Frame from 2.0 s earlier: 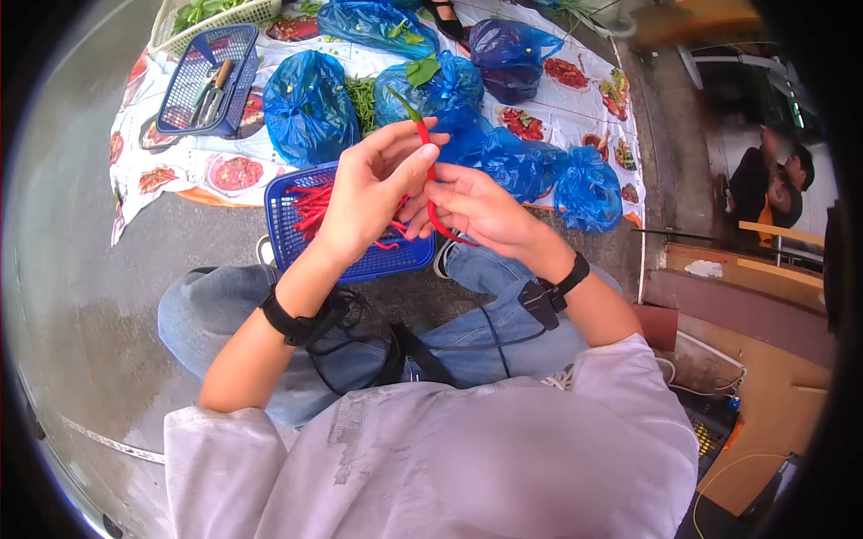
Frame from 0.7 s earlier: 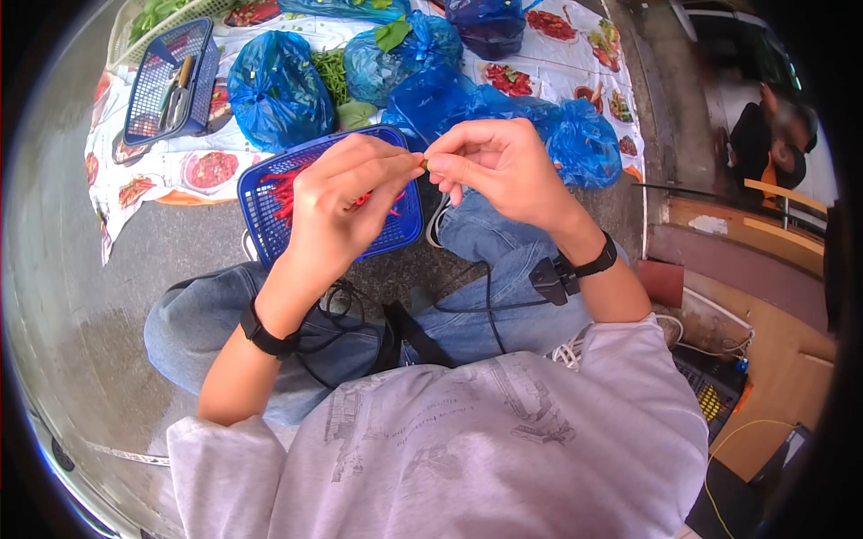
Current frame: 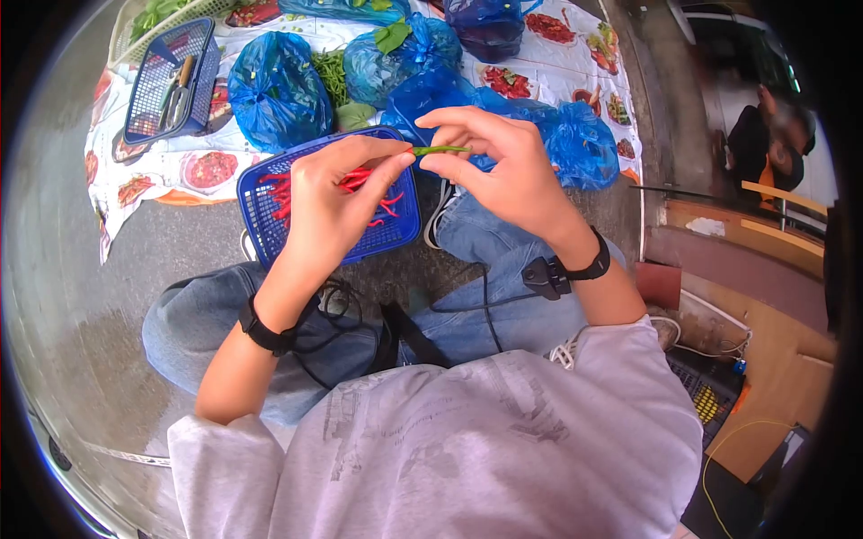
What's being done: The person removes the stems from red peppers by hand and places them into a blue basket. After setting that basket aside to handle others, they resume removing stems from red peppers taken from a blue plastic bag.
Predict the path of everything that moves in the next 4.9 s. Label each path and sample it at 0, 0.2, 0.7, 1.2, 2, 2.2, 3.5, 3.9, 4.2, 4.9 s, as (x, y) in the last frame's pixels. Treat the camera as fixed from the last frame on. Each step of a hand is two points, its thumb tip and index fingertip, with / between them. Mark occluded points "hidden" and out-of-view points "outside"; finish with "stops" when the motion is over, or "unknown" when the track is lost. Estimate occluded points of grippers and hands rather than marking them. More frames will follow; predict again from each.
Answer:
long red pepper: (355, 178) (370, 177) (334, 181) (340, 185) (310, 178) (308, 179) (299, 189) (299, 187) (306, 170) (321, 163)
green pepper stem: (438, 150) (421, 148) (441, 161) (439, 149) (430, 165) (428, 164) hidden hidden hidden (429, 162)
left hand: (404, 166)/(407, 154) (411, 167)/(409, 148) (409, 181)/(419, 153) (410, 172)/(413, 155) (414, 182)/(419, 159) (411, 179)/(418, 158) (407, 177)/(413, 161) (409, 181)/(416, 162) (407, 182)/(418, 162) (414, 179)/(422, 163)
right hand: (433, 156)/(426, 156) (438, 155)/(435, 142) (436, 166)/(431, 167) (435, 153)/(431, 154) (439, 159)/(428, 166) (439, 158)/(427, 165) (433, 171)/(434, 164) (432, 168)/(434, 163) (429, 169)/(429, 167) (432, 176)/(424, 173)

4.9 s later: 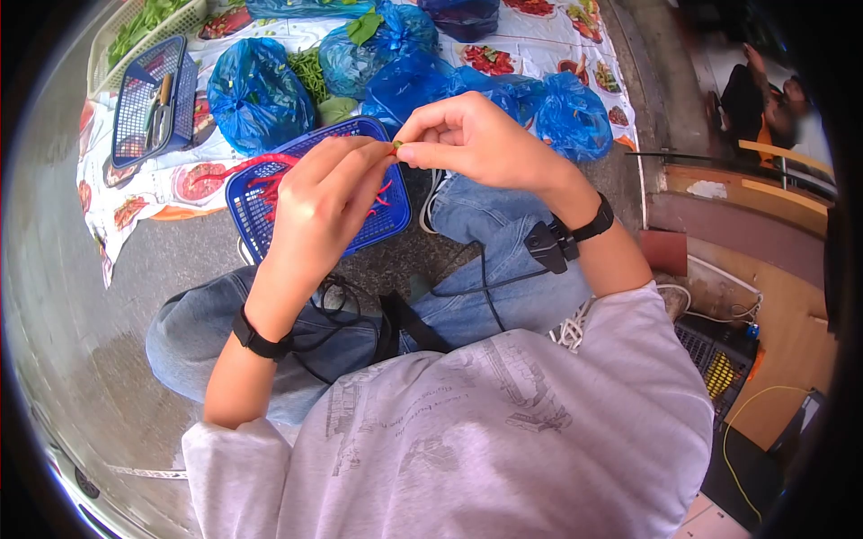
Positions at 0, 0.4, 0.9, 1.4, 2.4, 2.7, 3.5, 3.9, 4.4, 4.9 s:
long red pepper: (290, 160) (289, 169) (311, 189) (329, 186) (273, 154) (211, 162) (255, 139) (296, 179) hidden hidden
open blue plastic bag: (415, 86) (415, 86) (415, 86) (415, 86) (415, 86) (415, 86) (415, 86) (415, 86) (420, 103) (439, 111)
green pepper stem: (398, 144) (399, 145) (410, 149) (409, 148) (400, 139) (411, 133) hidden hidden hidden hidden
left hand: (384, 164)/(388, 146) (382, 164)/(385, 145) (379, 163)/(384, 147) (379, 162)/(380, 150) (377, 160)/(379, 140) (330, 147)/(340, 126) (229, 100)/(249, 84) (87, 165)/(98, 141) (223, 106)/(213, 73) (290, 107)/(299, 92)
right hand: (402, 159)/(396, 157) (405, 160)/(401, 153) (406, 157)/(400, 147) (406, 156)/(401, 146) (403, 153)/(398, 154) (421, 141)/(407, 148) (299, 116)/(289, 107) (317, 179)/(297, 168) (432, 139)/(424, 122) (413, 129)/(401, 121)

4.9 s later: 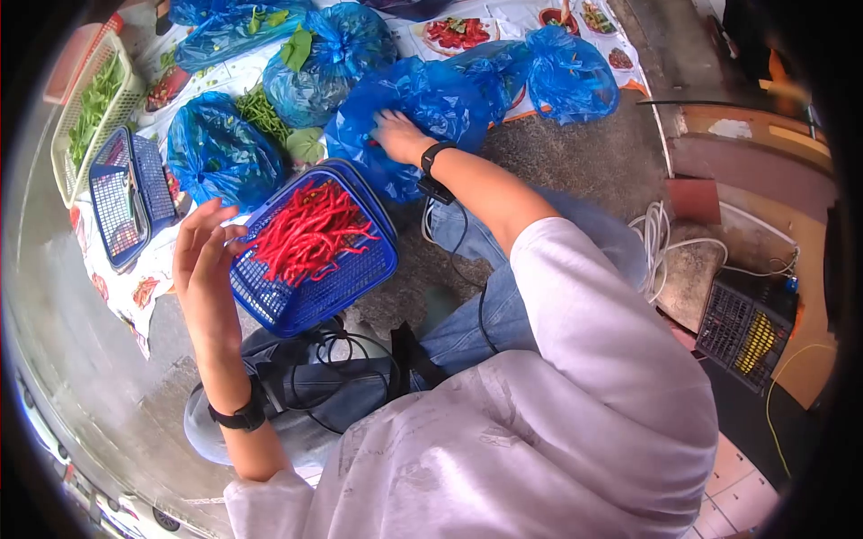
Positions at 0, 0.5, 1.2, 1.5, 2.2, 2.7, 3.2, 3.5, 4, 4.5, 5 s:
long curved red pepper: hidden hidden (427, 93) (310, 203) (231, 289) (254, 295) (283, 302) (265, 304) (231, 292) stops
open blue plastic bag: (405, 121) (410, 124) (336, 179) stops
green pepper stem: hidden hidden hidden (210, 218) hidden hidden (314, 293) (244, 166) hidden hidden hidden
left hand: (214, 230)/(219, 202) (226, 225)/(234, 208) (248, 244)/(263, 224) (240, 253)/(275, 204) (316, 279)/(303, 264) (321, 289)/(316, 271) (314, 308)/(297, 292) (293, 289)/(267, 262) (298, 284)/(262, 270) (309, 292)/(271, 283) (314, 298)/(281, 300)
right hand: (386, 142)/(372, 135) (389, 140)/(384, 137) (439, 100)/(426, 97) (335, 234)/(322, 218) (334, 267)/(330, 258) (341, 274)/(344, 256) (326, 292)/(322, 281) (253, 185)/(243, 163) (305, 282)/(298, 270) (319, 290)/(322, 277) (314, 280)/(322, 276)

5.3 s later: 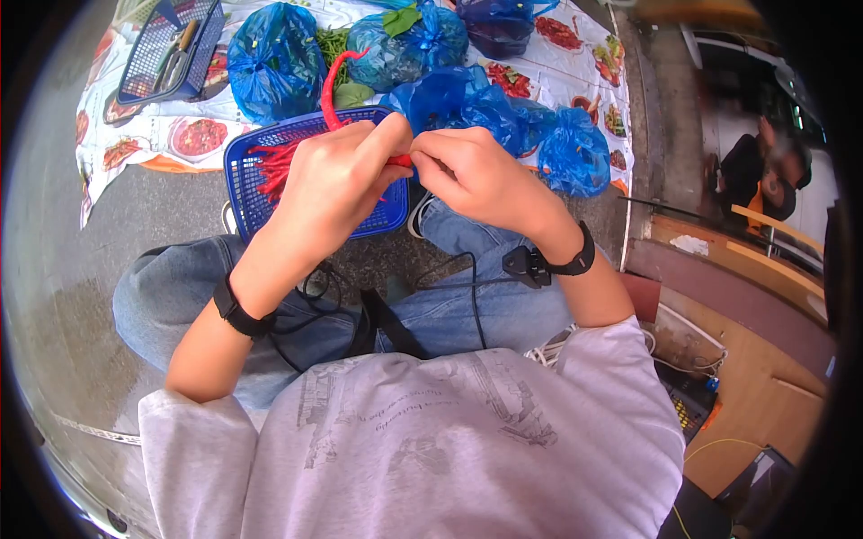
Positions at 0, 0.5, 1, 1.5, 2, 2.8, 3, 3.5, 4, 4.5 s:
long curved red pepper: (333, 121) (343, 122) (339, 106) (311, 110) (271, 171) (280, 167) (281, 165) (277, 166) (328, 142) (335, 140)
left hand: (398, 171)/(393, 150) (401, 180)/(397, 160) (399, 172)/(399, 153) (399, 167)/(401, 150) (381, 170)/(399, 135) (390, 178)/(417, 134) (390, 177)/(421, 131) (387, 176)/(420, 128) (400, 129)/(404, 118) (387, 126)/(399, 122)
right hand: (418, 160)/(421, 160) (429, 166)/(433, 170) (423, 167)/(422, 167) (424, 155)/(426, 163) (419, 140)/(417, 150) (431, 148)/(423, 162) (435, 144)/(425, 161) (428, 143)/(417, 157) (472, 88)/(465, 81) (432, 92)/(422, 77)

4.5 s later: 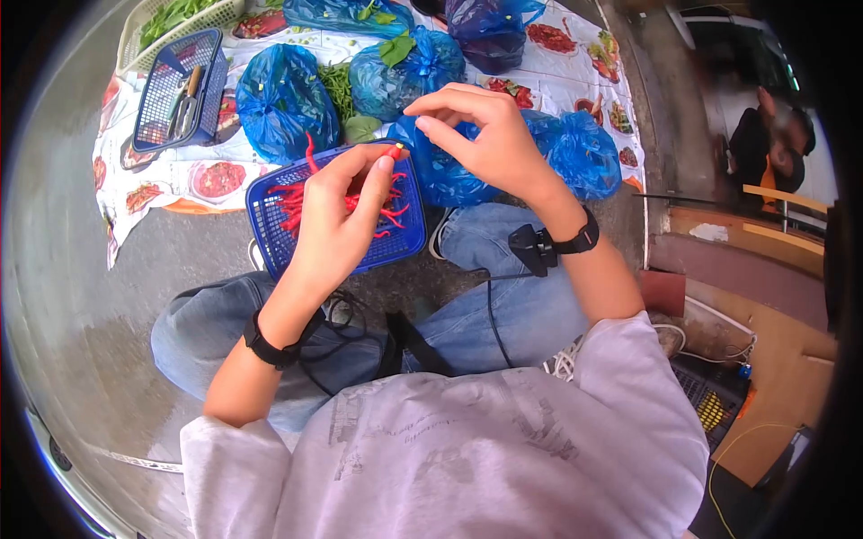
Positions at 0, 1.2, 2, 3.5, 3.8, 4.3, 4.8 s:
long curved red pepper: (344, 182) (384, 186) (394, 214) hidden hidden hidden hidden
open blue plastic bag: (452, 159) (452, 159) (452, 159) (461, 146) (475, 133) (455, 146) (460, 129)
left hand: (389, 165)/(400, 159) (396, 165)/(414, 188) (379, 166)/(398, 201) (440, 149)/(444, 132) (434, 113)/(435, 93) (428, 127)/(454, 108) (436, 136)/(470, 91)
right hand: (426, 127)/(415, 113) (419, 160)/(415, 158) (477, 0)/outside (506, 156)/(500, 121) (544, 148)/(542, 112) (459, 153)/(439, 140) (469, 124)/(469, 119)

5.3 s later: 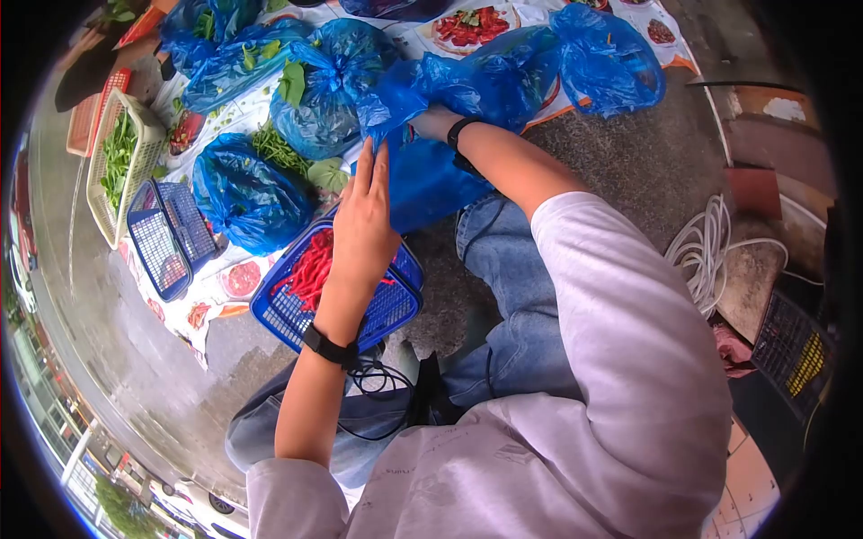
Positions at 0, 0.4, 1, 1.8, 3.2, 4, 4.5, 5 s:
open blue plastic bag: (418, 141) (417, 143) (418, 163) (367, 178) outside outside stops
left hand: (380, 218)/(383, 145) (380, 219)/(375, 144) (413, 235)/(379, 171) (305, 312)/(274, 290) (169, 430)/(151, 409) (180, 419)/(168, 411) (179, 413)/(169, 405) (188, 399)/(186, 395)
right hand: (404, 124)/(407, 122) (399, 127)/(402, 127) (307, 188)/(275, 176) (443, 137)/(448, 2) (540, 23)/outside outside/(439, 519) (403, 518)/(368, 481) (400, 407)/(380, 363)

